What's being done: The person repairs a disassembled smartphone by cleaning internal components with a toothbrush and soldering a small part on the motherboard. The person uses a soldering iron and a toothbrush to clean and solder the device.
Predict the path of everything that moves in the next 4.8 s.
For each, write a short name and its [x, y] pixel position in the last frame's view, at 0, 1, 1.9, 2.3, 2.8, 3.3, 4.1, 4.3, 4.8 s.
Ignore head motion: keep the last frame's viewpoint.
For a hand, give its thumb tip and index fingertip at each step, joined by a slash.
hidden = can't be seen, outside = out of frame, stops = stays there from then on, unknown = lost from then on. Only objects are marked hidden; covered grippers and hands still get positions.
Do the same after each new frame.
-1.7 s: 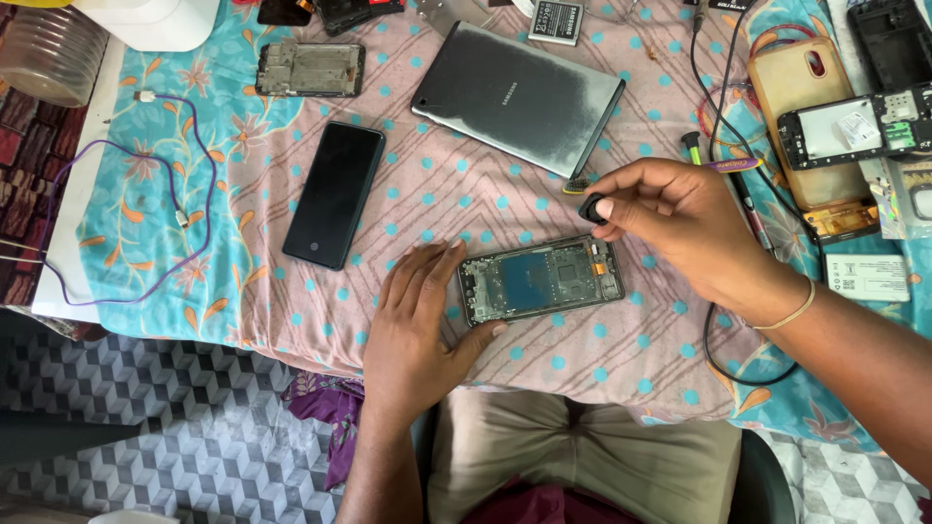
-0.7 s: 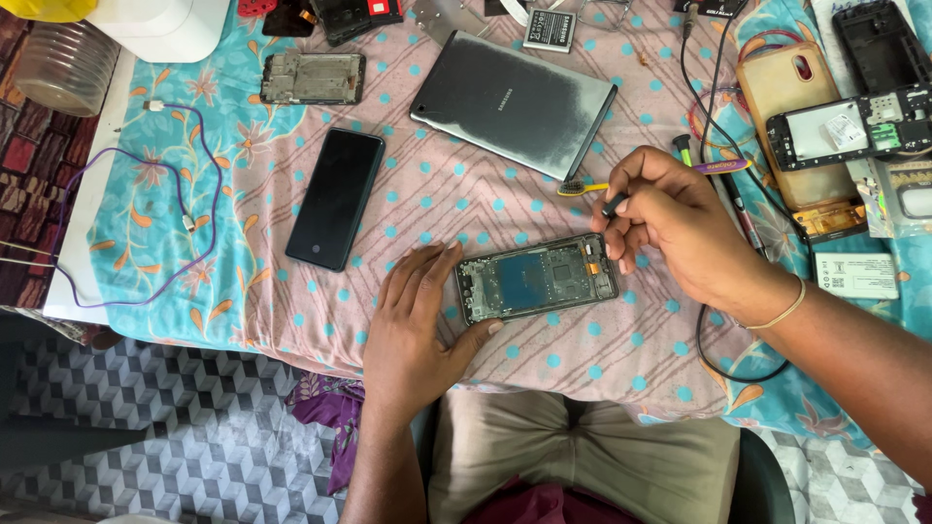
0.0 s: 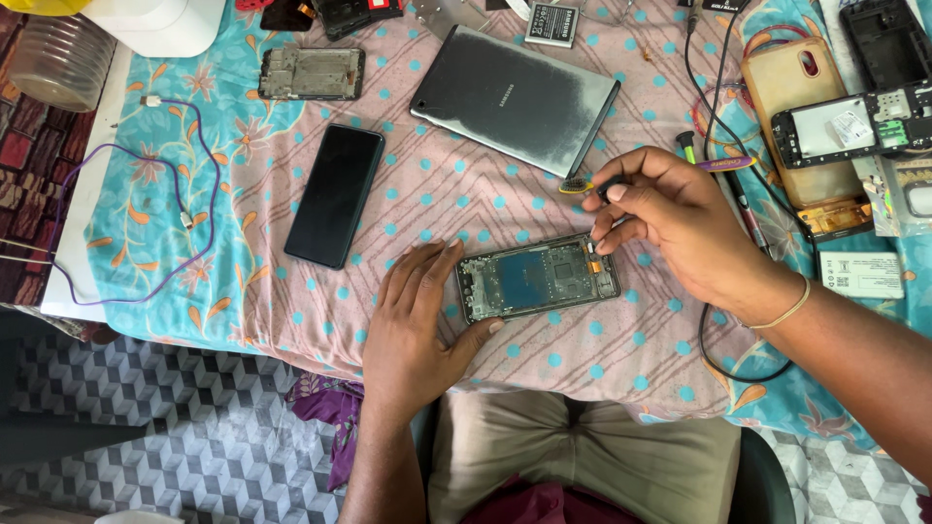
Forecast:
black square plastic cover with round hole: [615, 188] [592, 198] [621, 175] [611, 187] [617, 195] [634, 181] [665, 213] stops
small round phone component with flex tab: hidden hidden hidden hidden [617, 196] [612, 207] [611, 224] [610, 218] [610, 215]
left hand: [501, 327]/[455, 244] [494, 298]/[467, 250] [606, 178]/[594, 168] [601, 190]/[590, 172] [602, 218]/[608, 188] [589, 205]/[599, 206] [600, 223]/[591, 185] [610, 224]/[600, 204] [604, 220]/[598, 204]
right hand: [620, 194]/[599, 186] [613, 200]/[575, 180] [639, 185]/[603, 159] [631, 193]/[597, 153] [639, 205]/[601, 175] [662, 184]/[626, 172] [624, 237]/[622, 230] [620, 236]/[618, 226] [627, 224]/[618, 224]

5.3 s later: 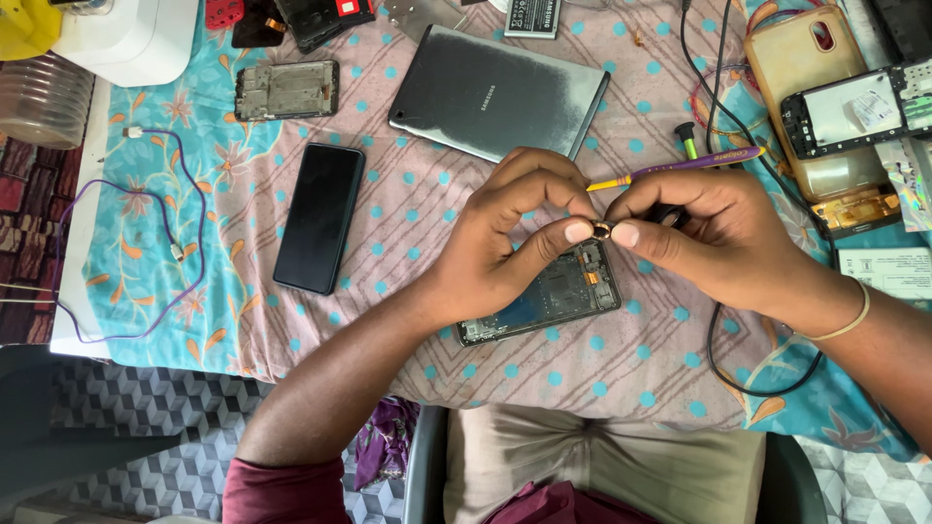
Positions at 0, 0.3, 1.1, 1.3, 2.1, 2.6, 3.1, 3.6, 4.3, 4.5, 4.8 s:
black square plastic cover with round hole: [668, 217] [674, 209] [676, 211] [672, 216] [653, 234] [661, 225] hidden hidden [648, 256] [660, 236] [683, 209]
small round phone component with flex tab: [601, 230] [602, 212] [595, 201] [599, 197] [599, 214] [601, 210] [601, 211] [599, 219] [590, 235] [597, 228] [617, 205]
left hand: [590, 234]/[588, 219] [588, 220]/[576, 196] [588, 221]/[580, 203] [579, 221]/[585, 203] [589, 225]/[583, 212] [590, 227]/[584, 211] [592, 228]/[586, 214] [592, 233]/[584, 223] [593, 233]/[576, 219] [575, 232]/[568, 216] [570, 226]/[564, 215]
right hand: [622, 235]/[614, 233] [618, 225]/[613, 214] [620, 217]/[617, 209] [611, 220]/[615, 210] [607, 235]/[612, 227] [608, 229]/[614, 219] [610, 229]/[617, 221] [608, 234]/[613, 226] [602, 255]/[606, 245] [617, 242]/[624, 235] [637, 216]/[643, 210]

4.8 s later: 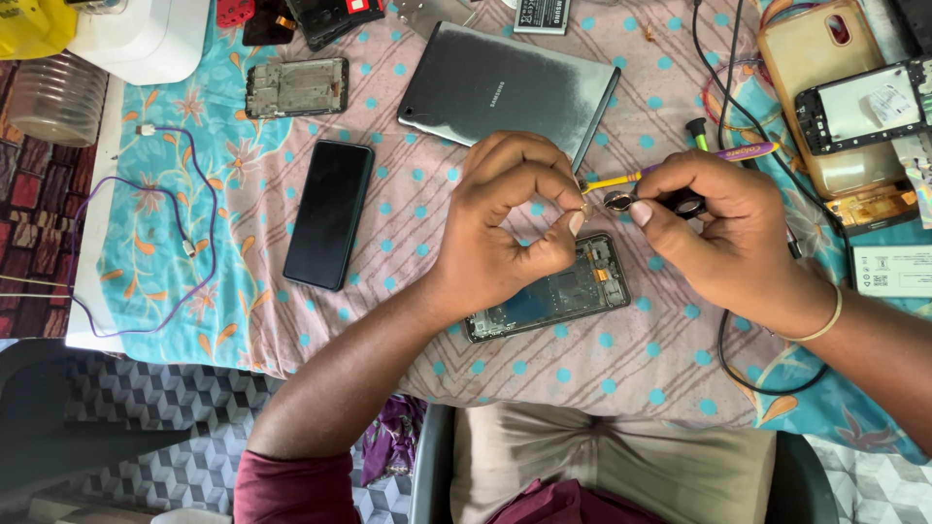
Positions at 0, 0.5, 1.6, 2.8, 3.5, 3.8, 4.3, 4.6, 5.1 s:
black square plastic cover with round hole: [686, 205] [676, 212] [676, 216] [679, 213] [675, 230] [674, 234] [669, 234] [663, 238] [662, 237]
small round phone component with flex tab: [619, 201] [608, 211] [599, 200] [604, 212] [611, 202] [612, 204] [609, 204] [613, 209] [617, 217]
left hand: [572, 223]/[566, 211] [561, 220]/[558, 211] [565, 199]/[522, 221] [586, 226]/[582, 213] [595, 225]/[593, 213] [593, 233]/[597, 219] [593, 229]/[592, 220] [595, 234]/[598, 223] [608, 239]/[603, 225]
right hand: [639, 213]/[645, 206] [629, 219]/[635, 213] [624, 213]/[628, 205] [623, 209]/[629, 192] [614, 226]/[630, 205] [620, 220]/[631, 206] [615, 224]/[626, 207] [613, 230]/[626, 214] [616, 233]/[627, 225]

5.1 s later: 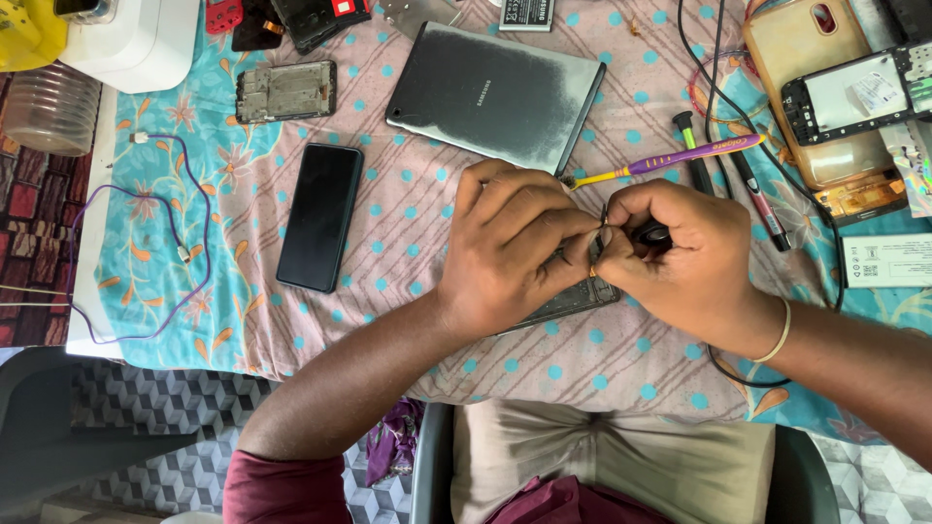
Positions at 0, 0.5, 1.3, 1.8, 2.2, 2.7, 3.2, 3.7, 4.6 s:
black square plastic cover with round hole: [652, 234] [661, 222] [670, 221] [669, 217] [663, 214] [666, 213] [663, 213] [659, 213] [688, 166]
small round phone component with flex tab: [604, 215] [595, 201] [594, 202] [594, 202] [601, 208] [601, 209] [593, 213] [588, 209] [527, 144]
left hand: [595, 238]/[588, 225] [575, 227]/[573, 213] [579, 239]/[585, 214] [560, 233]/[582, 215] [572, 232]/[587, 227] [577, 232]/[575, 215] [571, 220]/[567, 213] [567, 211]/[563, 206] [505, 157]/[498, 154]
right hand: [606, 231]/[617, 223] [600, 219]/[608, 208] [608, 214]/[613, 206] [611, 218]/[608, 210] [612, 223]/[615, 218] [612, 224]/[616, 220] [613, 230]/[618, 223] [616, 235]/[620, 231] [638, 179]/[637, 177]

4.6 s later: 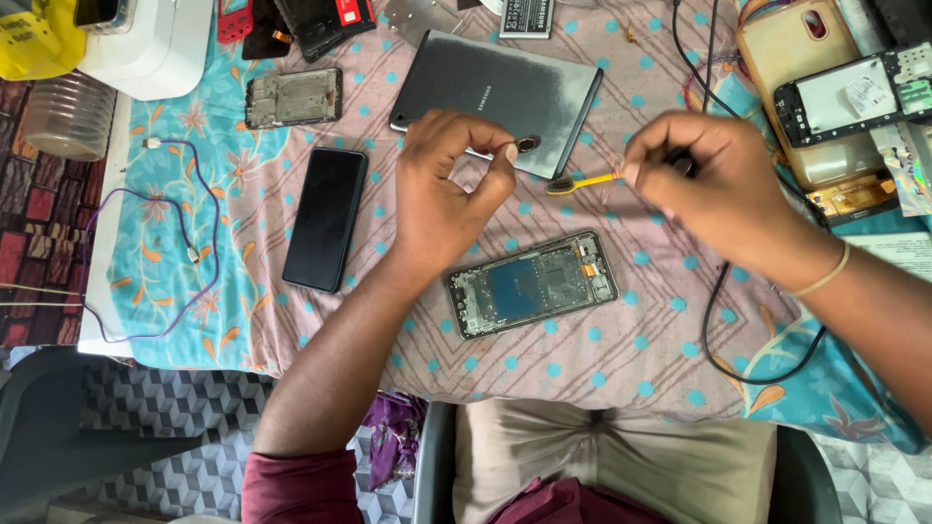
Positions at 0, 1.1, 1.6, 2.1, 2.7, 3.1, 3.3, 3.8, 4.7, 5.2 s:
black square plastic cover with round hole: [681, 163] [602, 108] stops
small round phone component with flex tab: [527, 143] [567, 182] [575, 189] [584, 213] [581, 217] [590, 216] [583, 210] [577, 206] [576, 216] [585, 221]
purple and yellow toothbrush: [651, 167] [643, 148] [646, 139] stops
left hand: [506, 155]/[499, 152] [544, 189]/[539, 190] [554, 201]/[550, 195] [575, 226]/[580, 181] [571, 225]/[580, 197] [573, 224]/[573, 206] [558, 214]/[567, 197] [560, 208]/[564, 191] [553, 208]/[563, 201] [562, 219]/[570, 207]
right hand: [634, 178]/[633, 176] [661, 114]/[662, 72] [604, 202]/[611, 184] [602, 214]/[606, 207] [604, 216]/[601, 211] [610, 220]/[608, 214] [609, 230]/[614, 220] [625, 242]/[629, 228] [654, 205]/[662, 202] [661, 200]/[675, 196]

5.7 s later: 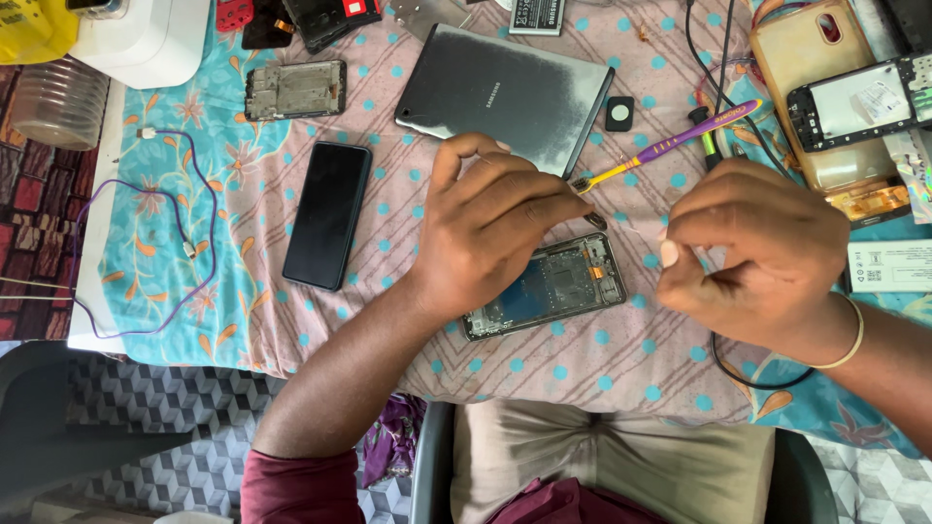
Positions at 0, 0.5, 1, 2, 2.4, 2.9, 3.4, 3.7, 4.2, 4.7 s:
small round phone component with flex tab: [596, 220] [581, 198] [587, 216] [613, 241] [605, 225] [604, 227] [607, 214] [605, 211] [607, 208] [617, 227]
left hand: [569, 210]/[580, 203] [555, 196]/[565, 183] [559, 206]/[568, 203] [579, 237]/[598, 237] [584, 227]/[586, 210] [597, 229]/[587, 213] [595, 231]/[592, 213] [588, 220]/[580, 210] [591, 218]/[584, 213] [598, 235]/[586, 231]
right hand: [661, 244]/[680, 240] [667, 251]/[689, 251] [720, 158]/[724, 166] [722, 140]/[725, 158] [683, 182]/[694, 191] [630, 231]/[640, 245] [632, 220]/[639, 229] [654, 207]/[658, 213] [697, 174]/[715, 190] [702, 178]/[722, 194]

